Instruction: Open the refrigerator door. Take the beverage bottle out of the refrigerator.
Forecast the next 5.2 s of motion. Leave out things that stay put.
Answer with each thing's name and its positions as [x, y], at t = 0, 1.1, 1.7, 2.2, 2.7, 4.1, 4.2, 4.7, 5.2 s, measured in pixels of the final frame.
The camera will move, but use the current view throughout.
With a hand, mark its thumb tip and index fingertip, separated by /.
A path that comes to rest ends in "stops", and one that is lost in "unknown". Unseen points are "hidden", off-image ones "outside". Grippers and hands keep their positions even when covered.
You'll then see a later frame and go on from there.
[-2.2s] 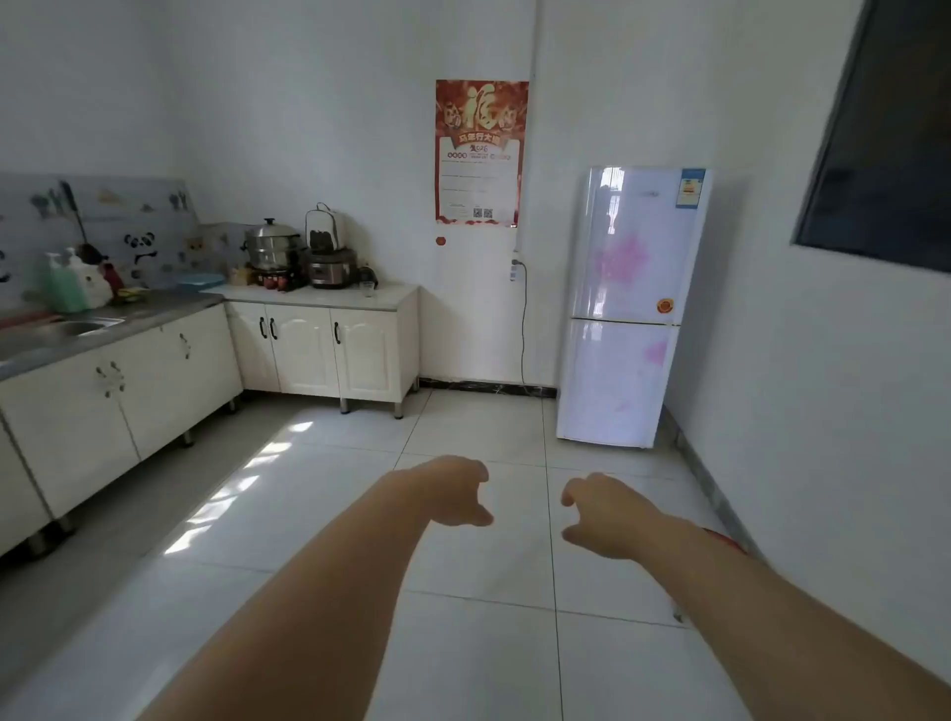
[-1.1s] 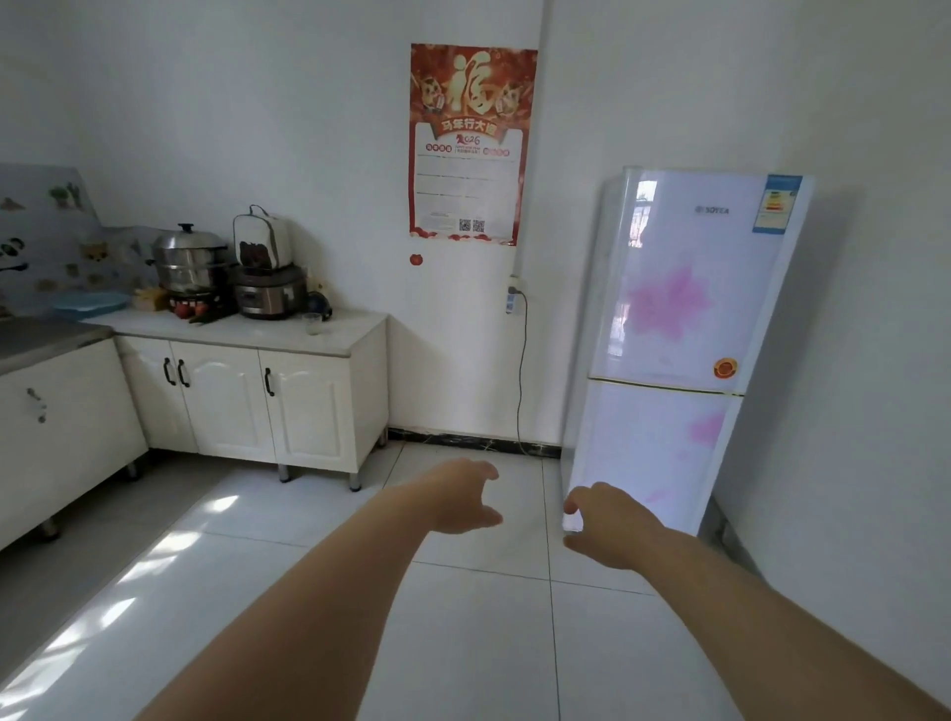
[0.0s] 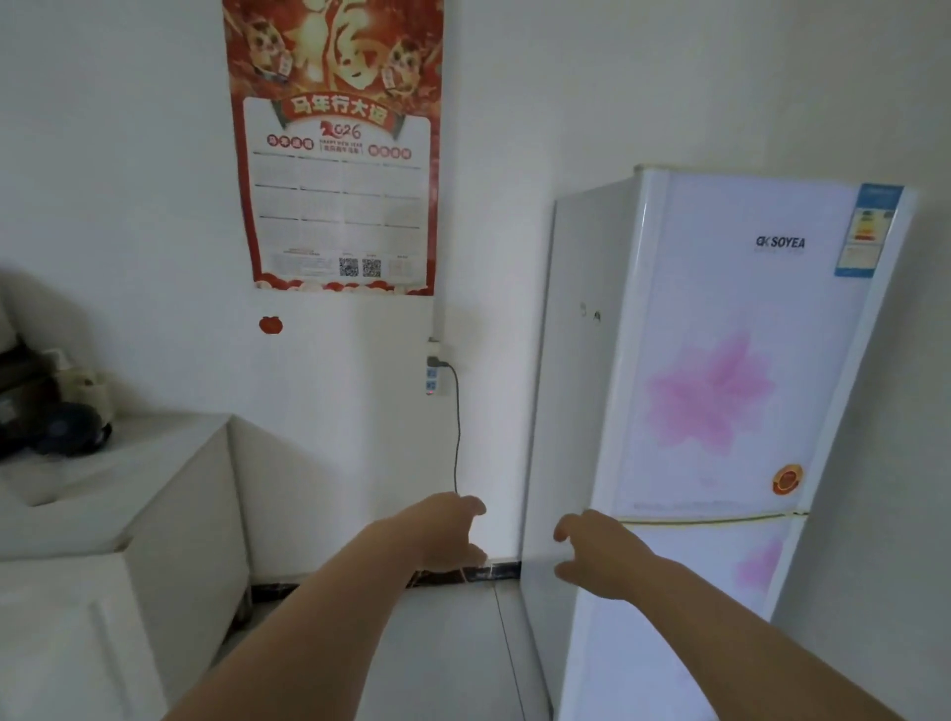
upper refrigerator door: [750, 351] [750, 351] [750, 351] [726, 359] [760, 380] [920, 402] [933, 404] outside outside
left hand: [485, 546]/[483, 496] [589, 318]/[597, 289] [617, 285]/[622, 255] [617, 286]/[622, 256] [616, 283]/[625, 257] [783, 370]/[809, 345] [805, 386]/[832, 356] [879, 413]/[913, 377] [859, 449]/[892, 419]
right hand: [553, 556]/[554, 524] [613, 320]/[612, 290] [625, 290]/[629, 257] [619, 287]/[628, 254] [662, 314]/[669, 260] [869, 341]/[883, 287] [892, 346]/[904, 292] [935, 472]/outside [890, 502]/[936, 464]

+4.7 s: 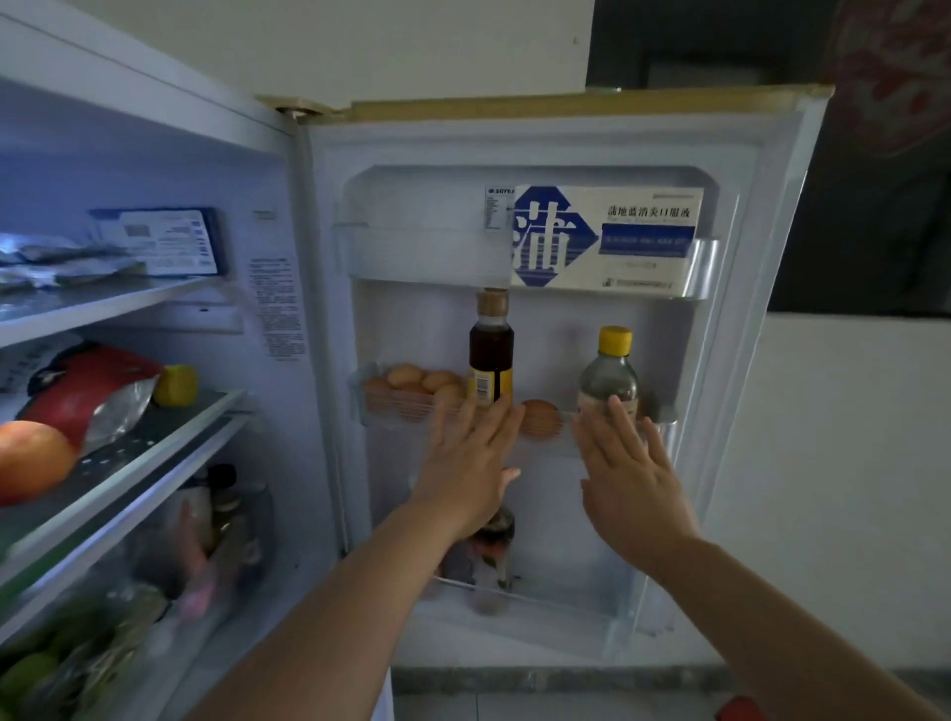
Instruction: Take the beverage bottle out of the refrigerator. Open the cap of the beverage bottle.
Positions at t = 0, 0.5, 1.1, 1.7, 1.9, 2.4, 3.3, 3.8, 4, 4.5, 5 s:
dark tea bottle with red label: [492, 555] [492, 555] [492, 555] [502, 532] [506, 527] [497, 512] outside hidden hidden hidden hidden
white bottle cap: hidden [501, 477] [501, 477] [503, 477] [504, 474] [487, 453] outside hidden hidden hidden hidden
left hand: [520, 457]/[519, 392] [482, 495]/[487, 439] [453, 566]/[446, 533] [467, 593]/[465, 542] [467, 595]/[465, 543] [450, 587]/[449, 539] outside unknown
right hand: [590, 494]/[586, 422] [542, 537]/[547, 470] [484, 538]/[522, 491] [481, 529]/[509, 500] [487, 525]/[513, 493] [473, 514]/[499, 464] outside unknown

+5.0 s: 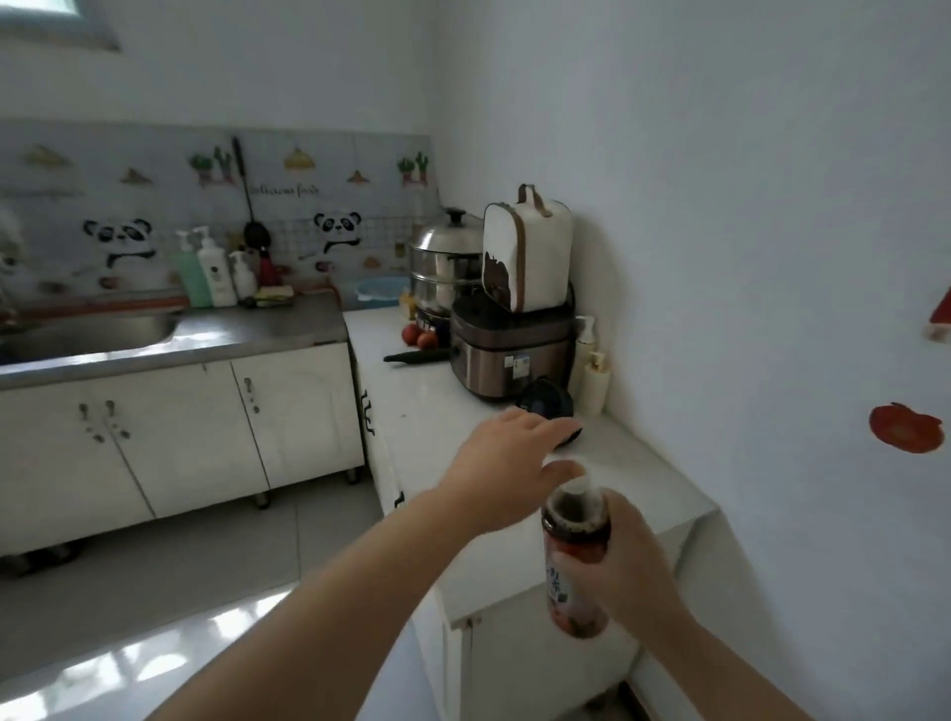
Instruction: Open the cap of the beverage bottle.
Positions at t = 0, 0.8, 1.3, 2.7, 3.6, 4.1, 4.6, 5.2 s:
dark tea bottle with red label: [575, 560] [524, 463] [493, 442] [534, 425] [539, 424] [535, 424] [528, 422] [525, 423]
white bottle cap: [574, 480] hidden hidden hidden [528, 351] [521, 350] stops
left hand: [580, 454]/[580, 407] [533, 387]/[517, 387] [512, 365]/[480, 375] [546, 353]/[531, 353] [513, 360]/[537, 359] [525, 365]/[542, 347] [508, 360]/[544, 344] [515, 357]/[529, 354]
right hand: [545, 554]/[572, 500] [501, 453]/[516, 416] [468, 423]/[494, 396] [518, 411]/[538, 384] [519, 414]/[539, 384] [513, 413]/[539, 381] [507, 410]/[531, 378] [505, 412]/[528, 379]

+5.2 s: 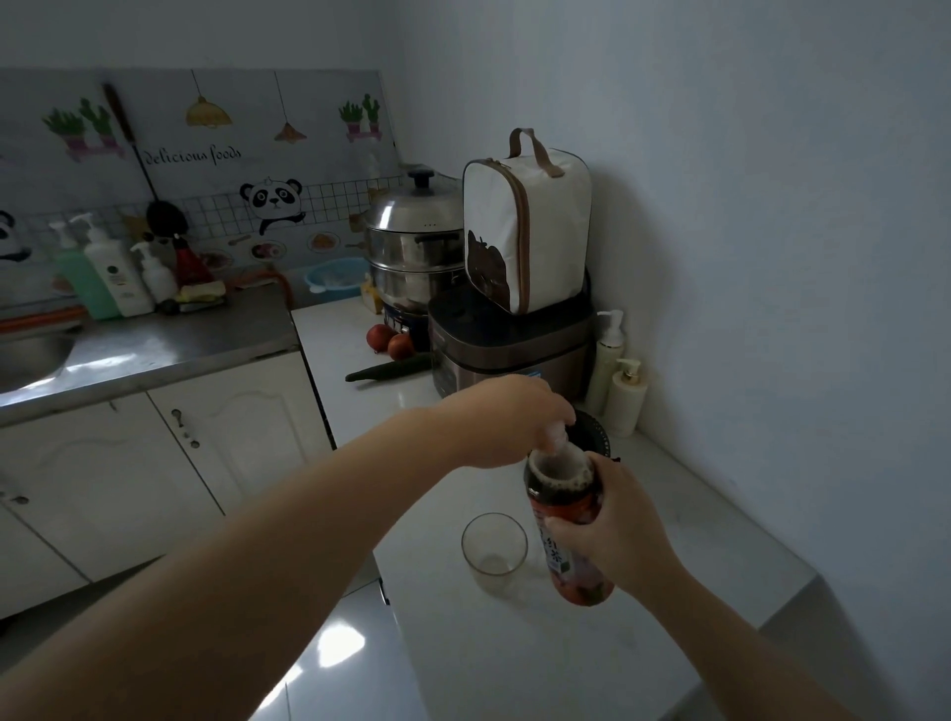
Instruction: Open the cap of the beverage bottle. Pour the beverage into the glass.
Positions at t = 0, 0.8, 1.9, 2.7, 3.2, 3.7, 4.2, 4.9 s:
dark tea bottle with red label: [569, 525] [567, 524] [561, 598] [581, 574] [605, 557] [611, 560] [615, 555] [626, 546]
white bottle cap: [554, 433] [560, 436] [512, 508] [464, 539] [463, 544] [461, 548] stops
left hand: [551, 434]/[569, 418] [565, 449]/[585, 403] [526, 507]/[520, 489] [477, 535]/[477, 524] [472, 538]/[473, 529] [471, 543]/[472, 531] stops
right hand: [539, 518]/[566, 453] [537, 523]/[566, 458] [541, 608]/[567, 560] [555, 592]/[572, 538] [579, 583]/[585, 522] [585, 589]/[585, 526] [591, 583]/[587, 525] [605, 578]/[598, 523]

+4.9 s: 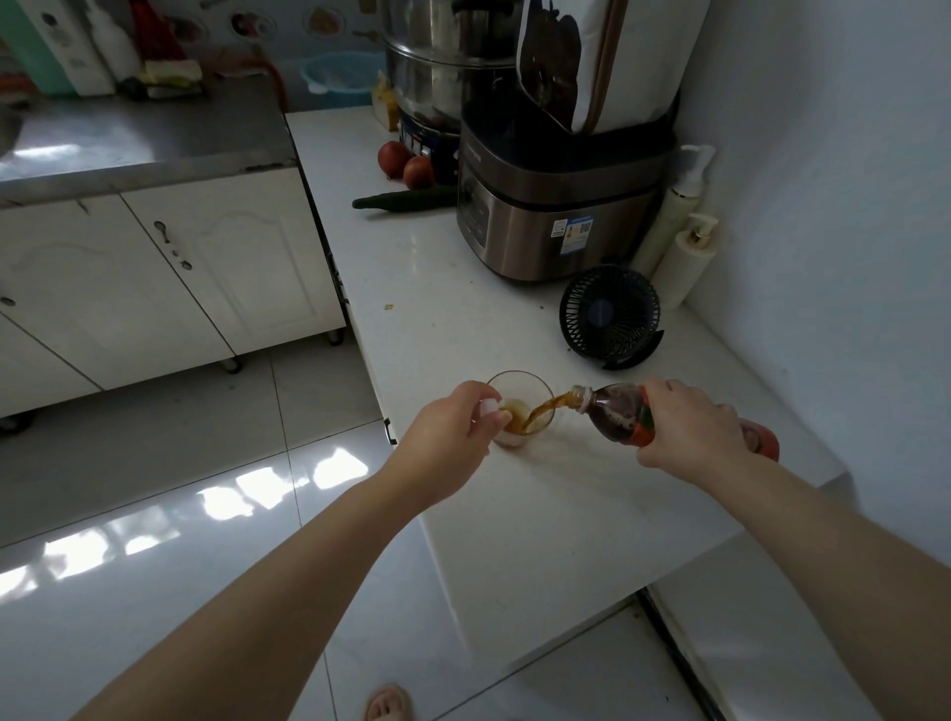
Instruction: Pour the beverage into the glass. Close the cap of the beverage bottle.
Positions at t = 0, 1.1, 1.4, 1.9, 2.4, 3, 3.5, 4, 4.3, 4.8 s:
dark tea bottle with red label: [669, 422] [662, 417] [664, 416] [637, 426] [631, 410] [666, 386] [695, 391] [733, 415] [743, 418] [751, 426]
white bottle cap: [487, 407] [487, 406] [486, 401] [509, 341] [585, 306] [662, 243] [696, 236] [726, 259] [742, 254] [759, 264]
left hand: [500, 402]/[501, 392] [499, 400]/[500, 391] [499, 396]/[499, 385] [524, 340]/[523, 320] [609, 287]/[586, 282] [664, 258]/[712, 221] [696, 236]/[736, 194] [728, 270]/[787, 218] [805, 251]/[747, 240] [809, 264]/[752, 276]
right hand: [638, 451]/[639, 395] [631, 449]/[630, 393] [632, 449]/[630, 393] [596, 427]/[611, 379] [593, 404]/[597, 386] [622, 392]/[631, 318] [656, 402]/[662, 318] [690, 429]/[681, 346] [700, 425]/[707, 338] [710, 436]/[702, 346]

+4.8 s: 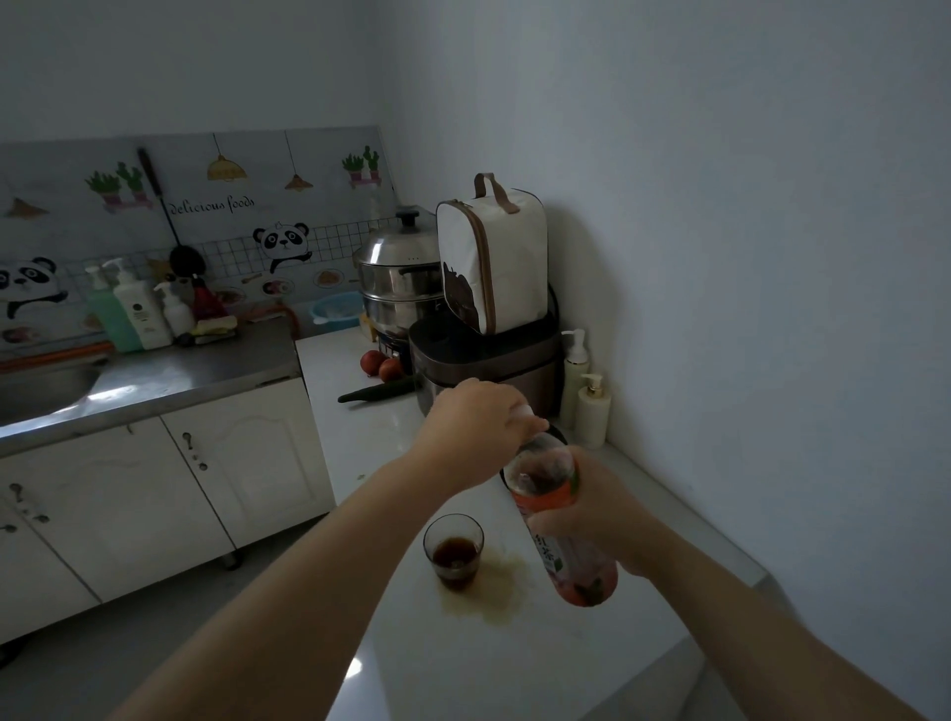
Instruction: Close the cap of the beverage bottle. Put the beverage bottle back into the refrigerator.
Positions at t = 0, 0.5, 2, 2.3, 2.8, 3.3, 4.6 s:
left hand: [540, 410]/[525, 420] [545, 417]/[540, 416] outside unknown

